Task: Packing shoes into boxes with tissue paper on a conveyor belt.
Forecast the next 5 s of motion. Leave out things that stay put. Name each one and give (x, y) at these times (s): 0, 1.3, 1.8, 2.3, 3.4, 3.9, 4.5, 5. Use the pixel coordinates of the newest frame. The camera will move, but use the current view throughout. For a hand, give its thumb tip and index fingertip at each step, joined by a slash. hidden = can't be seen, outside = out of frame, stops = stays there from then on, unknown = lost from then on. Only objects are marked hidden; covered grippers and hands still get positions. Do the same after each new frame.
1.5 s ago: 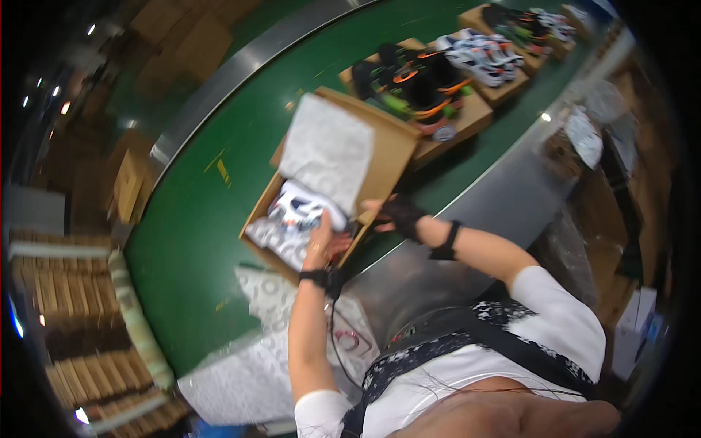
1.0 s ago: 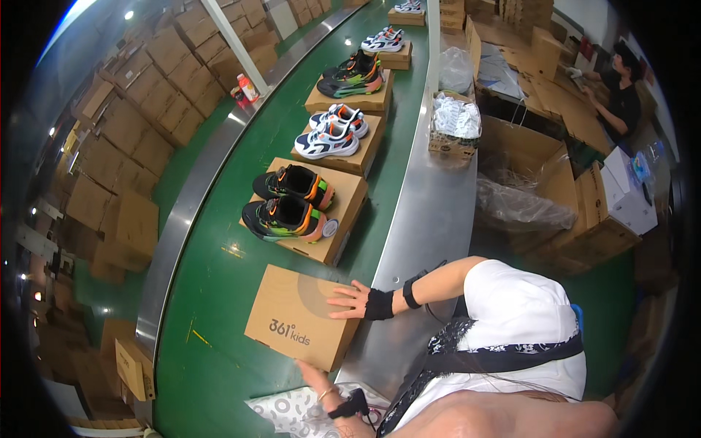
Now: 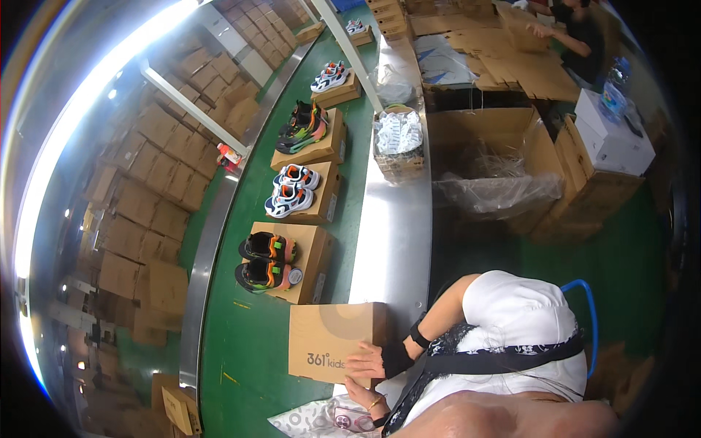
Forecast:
black and green sneaker: (266, 276) (266, 276) (266, 276) (266, 276) (266, 276) (266, 276) (266, 276) (297, 282)
black and green sneaker: (268, 247) (268, 247) (268, 247) (268, 247) (268, 247) (268, 247) (252, 248) (272, 260)
left hand: (344, 380)/(348, 372) outside (400, 431)/(323, 404) unknown
right hand: (370, 377)/(352, 373) (314, 347)/(303, 323) (300, 175)/(259, 80) (224, 88)/(197, 27) (171, 102)/(149, 82) (198, 104)/(182, 100) (239, 246)/(246, 241) (309, 247)/(302, 244)

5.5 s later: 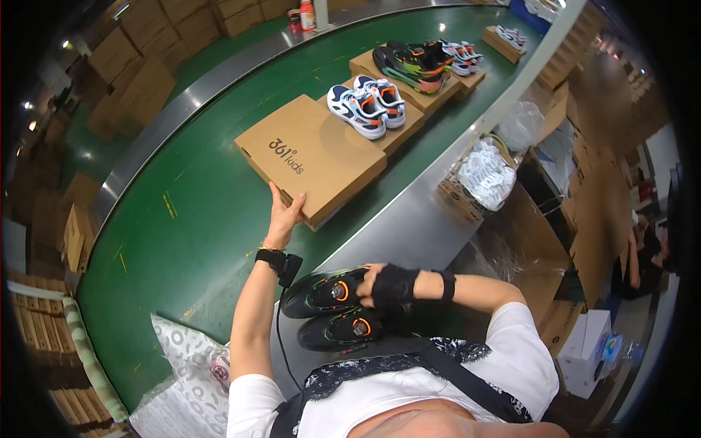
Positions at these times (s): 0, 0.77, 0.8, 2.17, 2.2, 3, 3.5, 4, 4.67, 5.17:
brown cardboard shoe box: (310, 157) (272, 223) (270, 228) (231, 326) stops
black and green sneaker: (342, 330) (352, 325) (352, 325) (352, 325) (352, 325) (352, 325) (352, 325) (352, 325) (359, 323) (166, 237)
patterned tissue paper sheet: (195, 350) (195, 350) (195, 350) (214, 369) (213, 372) (175, 348) (193, 257) (260, 209) (240, 220) (219, 164)
left hand: (302, 196)/(272, 185) (242, 285)/(235, 281) (241, 289)/(233, 286) (238, 430)/(231, 420) (240, 430)/(231, 418) (227, 420)/(223, 414) (193, 365)/(193, 355) (210, 304)/(193, 295) (199, 292)/(200, 286) (199, 317)/(200, 319)
right hand: (369, 300)/(370, 292) (388, 181)/(382, 185) (384, 190)/(382, 198) (233, 384)/(224, 369) (229, 383)/(222, 371) (200, 323)/(190, 308) (285, 165)/(270, 164) (391, 146)/(402, 133) (394, 332)/(391, 311) (196, 254)/(196, 255)

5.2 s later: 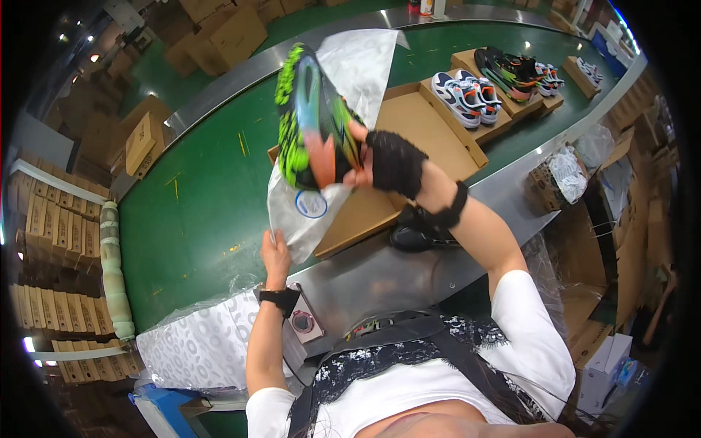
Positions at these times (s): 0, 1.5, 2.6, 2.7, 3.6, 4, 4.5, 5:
brown cardboard shoe box: (367, 203) (367, 203) (367, 203) (367, 203) (367, 203) (319, 189) (340, 177) (338, 183)
black and green sneaker: (422, 233) (422, 233) (461, 247) (450, 240) (317, 194) (326, 216) hidden hidden
patterned tissue paper sheet: (350, 93) (344, 170) (337, 163) (337, 163) (337, 163) (289, 162) (322, 186) hidden
small white packet: hidden hidden (532, 149) (502, 145) hidden hidden hidden hidden
left hand: (278, 232)/(276, 236) (324, 240)/(320, 236) (434, 284)/(428, 254) (428, 284)/(421, 256) (325, 198)/(341, 211) (329, 195)/(322, 191) (315, 248)/(321, 244) (326, 241)/(328, 243)
right hand: (353, 134)/(339, 143) (383, 188)/(383, 178) (540, 152)/(539, 149) (510, 147)/(508, 140) (362, 257)/(344, 237) (391, 211)/(387, 211) (413, 204)/(410, 182) (405, 215)/(383, 204)

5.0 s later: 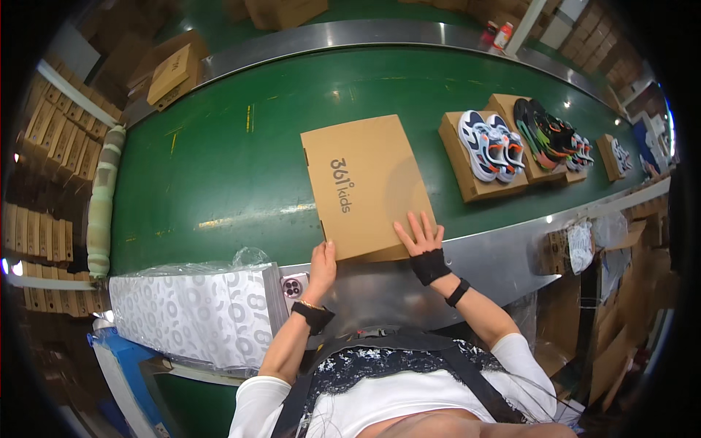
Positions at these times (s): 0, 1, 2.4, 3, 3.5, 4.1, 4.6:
brown cardboard shoe box: (367, 188) (134, 299) hidden hidden hidden hidden hidden
brown cardboard shoe box: (482, 181) (482, 181) (482, 181) (484, 157) (454, 187) (414, 191) (414, 191)
white and navy sneaker: (479, 146) (483, 143) (419, 283) (426, 300) stops
white and navy sneaker: (505, 147) (510, 146) (441, 247) (438, 269) stops
left hand: (333, 238)/(333, 240) (183, 360)/(188, 337) (436, 232)/(428, 222) (452, 236)/(440, 214) (384, 249)/(370, 243) (219, 300)/(215, 291) (241, 316)/(219, 306)
right hand: (417, 236)/(400, 220) (483, 181)/(492, 162) (463, 298)/(455, 281) (443, 193)/(441, 177) (561, 220)/(565, 218) (587, 234)/(587, 233) (492, 173)/(488, 163)

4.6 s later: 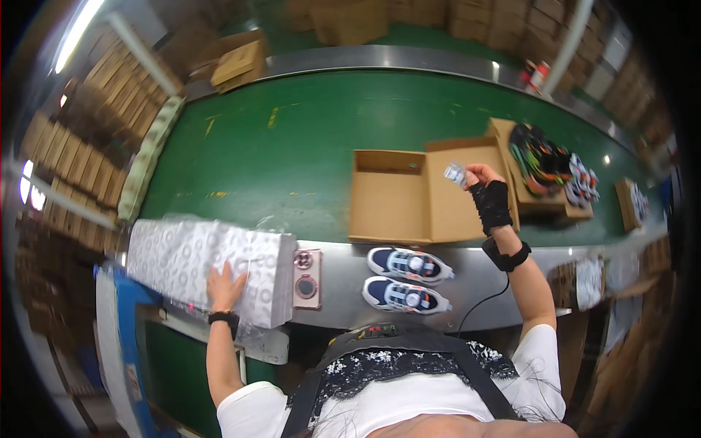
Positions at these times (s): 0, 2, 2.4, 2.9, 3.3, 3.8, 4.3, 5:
brown cardboard shoe box: (416, 197) (416, 197) (416, 197) (416, 197) (416, 197) (416, 197) (416, 197) (386, 195)
white and navy sneaker: (405, 297) (406, 298) (383, 207) hidden hidden hidden hidden hidden
white and navy sneaker: (410, 265) (410, 265) (410, 265) (410, 265) (410, 265) (390, 246) (390, 183) hidden
patterned tissue paper sheet: (208, 266) (427, 178) (412, 180) (404, 171) (409, 182) (408, 180) (408, 180) hidden
left hand: (242, 276)/(225, 264) (325, 184)/(329, 186) (301, 198)/(304, 197) (382, 192)/(386, 186) (381, 228)/(377, 223) (378, 267)/(375, 231) (389, 181)/(398, 200) (354, 201)/(356, 208)
right hand: (468, 176)/(467, 168) (455, 309)/(462, 298) (410, 239)/(414, 245) (363, 212)/(367, 209) (465, 234)/(473, 223) (415, 260)/(410, 223) (424, 268)/(426, 255) (420, 232)/(407, 216)

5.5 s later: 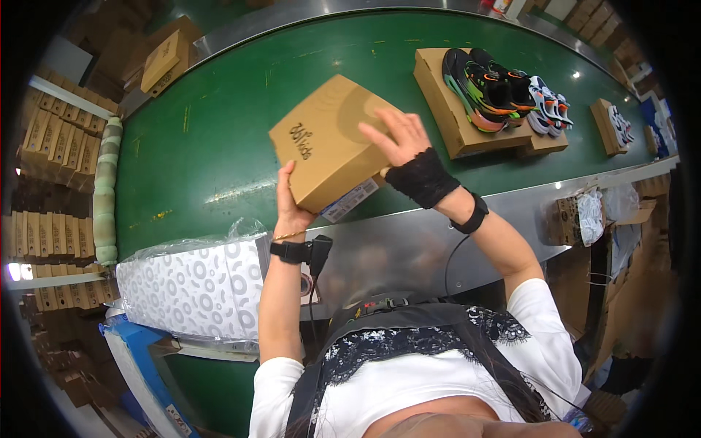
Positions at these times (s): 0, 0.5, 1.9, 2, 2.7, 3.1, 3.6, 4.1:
brown cardboard shoe box: (332, 145) (180, 330) hidden hidden hidden hidden hidden hidden
brown cardboard shoe box: (466, 126) (466, 126) (468, 103) (462, 108) (409, 142) (400, 138) stops
black and green high-top sneaker: (475, 91) (482, 91) (430, 275) stops
black and green high-top sneaker: (505, 82) (529, 86) (437, 234) stops
small white packet: hidden hidden hidden hidden hidden (594, 195) (430, 152) (301, 355)
left hand: (289, 164)/(314, 159) (192, 367)/(201, 348) (408, 209)/(398, 200) (412, 203)/(398, 189) (378, 209)/(368, 198) (302, 245)/(300, 239) (216, 315)/(219, 309) (211, 380)/(212, 374)
right hand: (390, 160)/(371, 132) (486, 125)/(495, 105) (457, 144)/(452, 129) (449, 149)/(446, 133) (578, 215)/(584, 213) (590, 192)/(591, 191) (489, 157)/(480, 128) (150, 273)/(152, 237)

